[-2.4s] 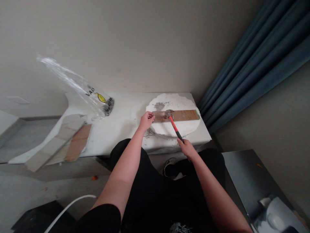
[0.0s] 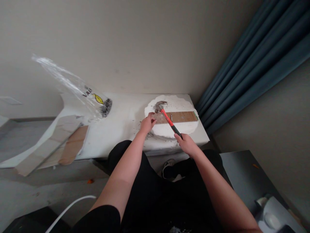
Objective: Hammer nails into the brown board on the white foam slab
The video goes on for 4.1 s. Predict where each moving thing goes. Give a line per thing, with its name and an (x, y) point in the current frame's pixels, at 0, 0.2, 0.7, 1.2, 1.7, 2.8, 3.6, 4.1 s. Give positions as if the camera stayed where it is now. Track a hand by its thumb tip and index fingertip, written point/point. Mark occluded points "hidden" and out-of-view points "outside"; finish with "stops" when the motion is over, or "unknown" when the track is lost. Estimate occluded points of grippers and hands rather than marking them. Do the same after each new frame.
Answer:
left hand: (156, 121)/(155, 114) (155, 121)/(155, 114) (155, 121)/(154, 114) (155, 121)/(154, 114) (155, 121)/(154, 114) (155, 122)/(154, 113) (156, 122)/(155, 114) (156, 120)/(155, 121)

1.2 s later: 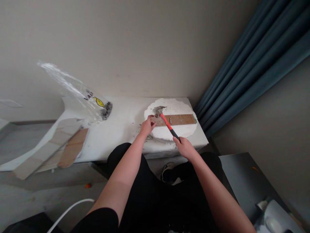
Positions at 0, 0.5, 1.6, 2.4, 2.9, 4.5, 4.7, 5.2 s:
claw hammer with red and black handle: (167, 123) (165, 125) (165, 126) (165, 124) (166, 125) (165, 127) (166, 127) (176, 127)
left hand: (155, 123)/(154, 116) (155, 123)/(154, 116) (155, 123)/(154, 115) (155, 123)/(154, 116) (156, 122)/(155, 123) (144, 125)/(145, 121) (146, 129)/(146, 127) unknown
right hand: (173, 137)/(175, 145) (172, 138)/(174, 145) (171, 139)/(173, 146) (172, 140)/(174, 146) (172, 138)/(173, 145) (170, 142)/(171, 147) (172, 141)/(173, 148) (181, 139)/(181, 146)

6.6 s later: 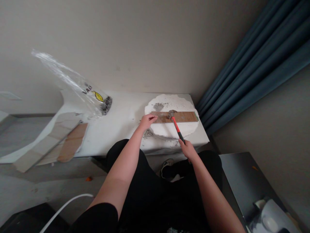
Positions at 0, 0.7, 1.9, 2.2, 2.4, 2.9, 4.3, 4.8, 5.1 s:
claw hammer with red and black handle: (176, 126) (176, 126) (167, 121) (167, 120) (166, 123) (167, 124) (171, 128) stops
left hand: (157, 118)/(157, 118) (156, 119)/(158, 117) (157, 121)/(155, 113) (157, 121)/(156, 112) (157, 121)/(155, 113) (152, 119)/(150, 111) (146, 131)/(145, 128) unknown
right hand: (179, 140)/(180, 146) (178, 140)/(180, 146) (173, 135)/(175, 142) (173, 135)/(176, 143) (173, 137)/(175, 145) (174, 138)/(175, 145) (177, 141)/(177, 149) stops

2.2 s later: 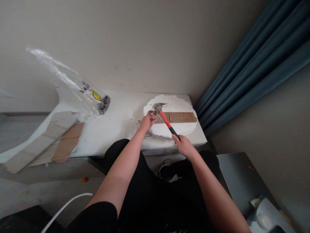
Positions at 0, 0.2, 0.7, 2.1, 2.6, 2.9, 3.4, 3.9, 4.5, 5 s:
claw hammer with red and black handle: (166, 120) (165, 123) (166, 124) (170, 128) (169, 128) (169, 127) (169, 127) (175, 128) (175, 128) (174, 121)
small metal nail: hidden hidden hidden hidden hidden hidden (144, 117) (155, 116) stops
left hand: (156, 121)/(155, 112) (156, 121)/(154, 113) (151, 118)/(149, 111) (145, 130)/(144, 127) unknown
right hand: (172, 135)/(174, 143) (172, 137)/(174, 144) (172, 138)/(174, 145) (176, 141)/(176, 149) (175, 142)/(176, 149) (175, 142)/(175, 149) (175, 142)/(175, 149) (180, 143)/(181, 150) (181, 142)/(182, 150) (180, 137)/(181, 145)

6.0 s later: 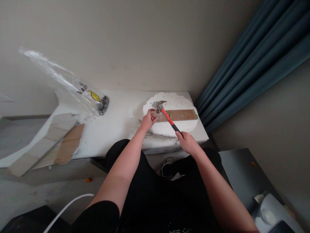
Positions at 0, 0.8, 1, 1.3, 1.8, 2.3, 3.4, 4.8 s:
claw hammer with red and black handle: (168, 118) (165, 121) (165, 122) (166, 122) (177, 124) (176, 124) (175, 123) (170, 119)
small metal nail: hidden hidden hidden hidden hidden (150, 113) (158, 115) (158, 116)
left hand: (157, 119)/(155, 110) (154, 118)/(154, 111) (148, 116)/(149, 110) (144, 118)/(143, 115) unknown
right hand: (176, 132)/(177, 139) (175, 135)/(176, 142) (174, 136)/(175, 143) (175, 135)/(176, 142) (184, 136)/(185, 143) (183, 137)/(183, 144) (182, 136)/(184, 144) (177, 133)/(178, 140)

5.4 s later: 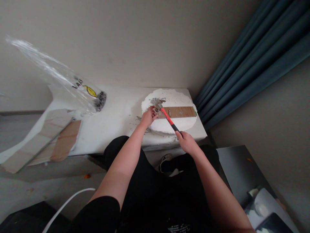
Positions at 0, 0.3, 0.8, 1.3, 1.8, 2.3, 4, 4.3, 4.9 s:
claw hammer with red and black handle: (168, 117) (167, 117) (170, 117) (168, 117) (168, 117) (168, 117) (166, 120) (168, 119) (176, 122)
left hand: (156, 117)/(155, 108) (153, 116)/(153, 111) (158, 116)/(158, 117) (156, 114)/(156, 114) (156, 115)/(157, 114) (156, 114)/(157, 113) (142, 111)/(142, 106) unknown
right hand: (176, 133)/(177, 140) (175, 132)/(176, 140) (177, 132)/(178, 139) (177, 132)/(178, 139) (177, 133)/(179, 140) (177, 132)/(179, 140) (175, 133)/(176, 140) (176, 133)/(177, 141) (183, 135)/(183, 142)

